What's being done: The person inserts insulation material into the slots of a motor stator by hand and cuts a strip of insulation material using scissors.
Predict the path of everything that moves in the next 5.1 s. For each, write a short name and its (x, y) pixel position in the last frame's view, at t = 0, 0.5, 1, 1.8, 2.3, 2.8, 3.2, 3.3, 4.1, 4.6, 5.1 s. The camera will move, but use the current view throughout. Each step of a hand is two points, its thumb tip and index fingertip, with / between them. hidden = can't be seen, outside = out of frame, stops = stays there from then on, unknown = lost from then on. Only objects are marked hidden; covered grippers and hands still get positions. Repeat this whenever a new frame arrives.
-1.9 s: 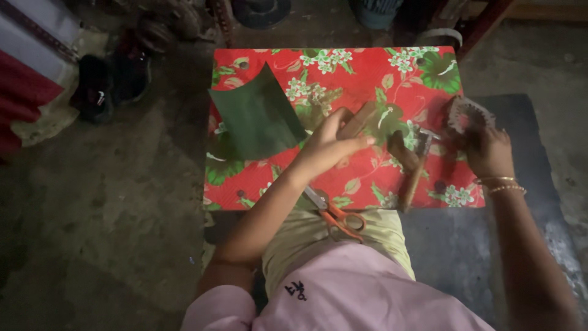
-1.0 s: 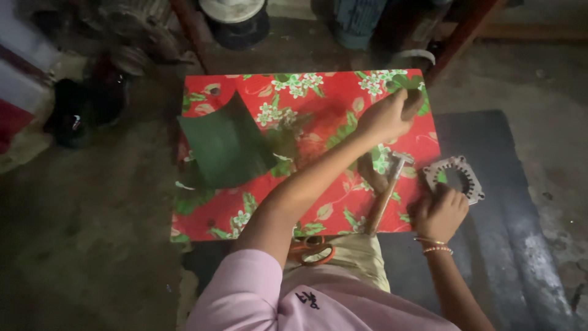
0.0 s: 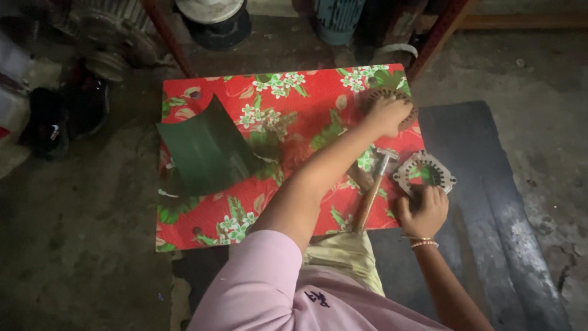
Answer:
brown round stator ring: (391, 109) (382, 119) stops
orange-handled scissors: (294, 248) (291, 245) (288, 243) (285, 274) (325, 234) (387, 225) (381, 216) (374, 215) (367, 206) (360, 181) (288, 103)
left hand: (393, 127)/(404, 110) (375, 187)/(369, 181) (293, 256)/(295, 236) (270, 284)/(279, 264) (314, 241)/(345, 211) (398, 248)/(401, 250) (387, 228)/(393, 226) (376, 233)/(396, 231) (385, 220)/(394, 194) (381, 186)/(369, 140) (325, 101)/(304, 81)

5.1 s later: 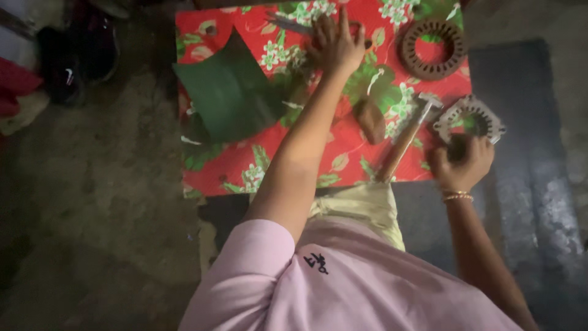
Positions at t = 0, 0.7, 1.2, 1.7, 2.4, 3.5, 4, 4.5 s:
orange-handled scissors: (320, 33) (332, 35) stops
wooden-handled hammer: (407, 138) (407, 138) (407, 138) (407, 138) (420, 126) (455, 36) hidden hidden
small brown wooden block: (369, 120) (362, 143) (358, 157) (359, 157) hidden (460, 56) (464, 45) (466, 36)
left hand: (362, 31)/(339, 5) (383, 123)/(381, 111) (386, 118)/(374, 102) (356, 147)/(367, 122) (417, 178)/(424, 124) (464, 18)/(472, 23) unknown

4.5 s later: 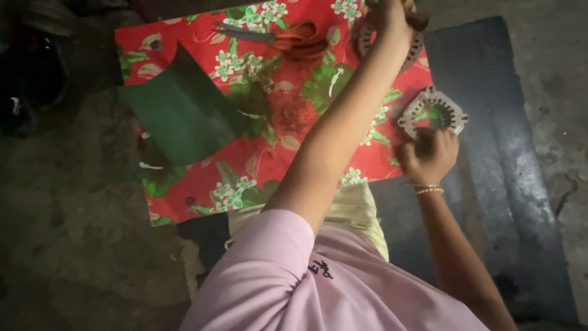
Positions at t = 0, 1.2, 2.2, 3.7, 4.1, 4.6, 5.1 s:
grey square stator core: (433, 116) (433, 115) (434, 104) (361, 117) stops
orange-handled scissors: (277, 40) (277, 40) (277, 40) (269, 30) (266, 65) (288, 62) (280, 159)
small brown wooden block: (413, 20) (370, 36) (374, 22) stops
green insulation sheet: (182, 110) (182, 110) (179, 106) (181, 116) (163, 114) (216, 148) (194, 142)
left hand: outside outside/(344, 22) (178, 169)/(184, 156) (212, 166)/(220, 154) (214, 157)/(184, 140) (213, 178)/(153, 160) (189, 191)/(162, 239)
right hand: (411, 142)/(420, 135) (411, 141)/(423, 136) (411, 132)/(425, 128) (303, 37)/(310, 25) (281, 73)/(301, 58) (269, 54)/(268, 43) (293, 150)/(278, 116)

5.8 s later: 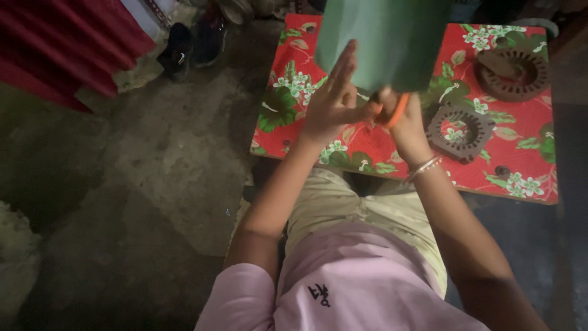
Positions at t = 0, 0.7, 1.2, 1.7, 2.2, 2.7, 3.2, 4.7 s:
orange-handled scissors: (391, 103) (394, 93) (404, 96) (413, 79) (397, 89) (386, 101) (376, 100) (372, 106)
green insulation sheet: (381, 41) (371, 38) (361, 36) outside (361, 29) (347, 42) (334, 43) (330, 49)
left hand: (375, 102)/(364, 72) (345, 101)/(285, 88) (388, 83)/(391, 81) (366, 57)/(367, 51) (363, 66)/(357, 56) (352, 75)/(332, 60) (347, 76)/(323, 58) (347, 81)/(319, 66)
right hand: (379, 92)/(377, 103) (397, 75)/(389, 85) (390, 90)/(403, 57) (399, 103)/(417, 71) (385, 114)/(403, 76) (371, 134)/(397, 90) (369, 139)/(389, 98) (364, 146)/(381, 104)

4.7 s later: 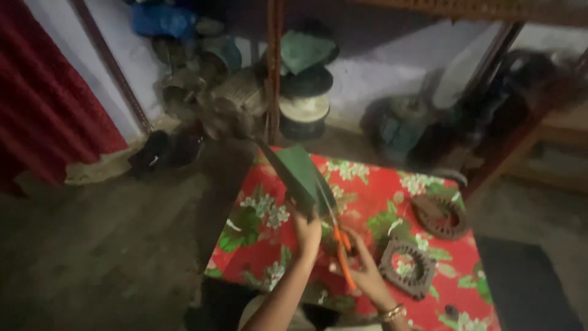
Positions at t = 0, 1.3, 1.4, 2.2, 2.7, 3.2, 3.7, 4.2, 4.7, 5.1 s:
green insulation sheet: (301, 179) (300, 164) (304, 161) (303, 163) (302, 164) (301, 165) (304, 166) (308, 163) (319, 171) (317, 170)
left hand: (314, 206)/(291, 191) (314, 201)/(305, 191) (316, 200)/(308, 187) (318, 200)/(307, 187) (319, 200)/(308, 187) (318, 199)/(311, 189) (319, 198)/(312, 189) (320, 200)/(312, 190) stops
right hand: (330, 269)/(344, 229) (341, 255)/(349, 227) (343, 255)/(349, 228) (345, 253)/(351, 224) (342, 255)/(349, 226) (345, 253)/(348, 229) (350, 256)/(352, 231) (349, 258)/(353, 234) (343, 250)/(350, 225) (342, 251)/(351, 225)

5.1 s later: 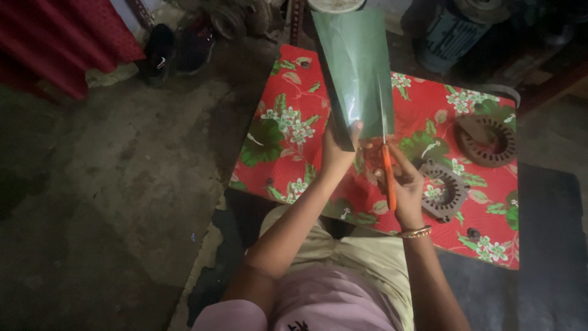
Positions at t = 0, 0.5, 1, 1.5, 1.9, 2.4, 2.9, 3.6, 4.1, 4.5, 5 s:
orange-handled scissors: (386, 147) (391, 147) (394, 145) (393, 145) (402, 141) (399, 141) (400, 140) (406, 134) (406, 138) (405, 141) (405, 143)
green insulation sheet: (356, 74) (366, 75) (368, 82) (366, 81) (373, 88) (368, 90) (372, 96) (368, 103) (372, 107) (376, 112) (377, 112)
left hand: (359, 122)/(347, 106) (364, 125)/(356, 117) (366, 133)/(359, 119) (366, 134)/(360, 123) (369, 144)/(368, 134) (370, 145)/(368, 140) (371, 152)/(370, 147) (370, 162)/(367, 164) (371, 165)/(371, 161) stops
right hand: (377, 172)/(389, 144) (381, 171)/(392, 144) (383, 169)/(394, 144) (381, 170)/(394, 145) (388, 162)/(399, 140) (383, 167)/(396, 143) (382, 165)/(389, 151) (389, 159)/(389, 153) (389, 163)/(389, 159) (386, 164)/(388, 164) (386, 165)/(389, 168)

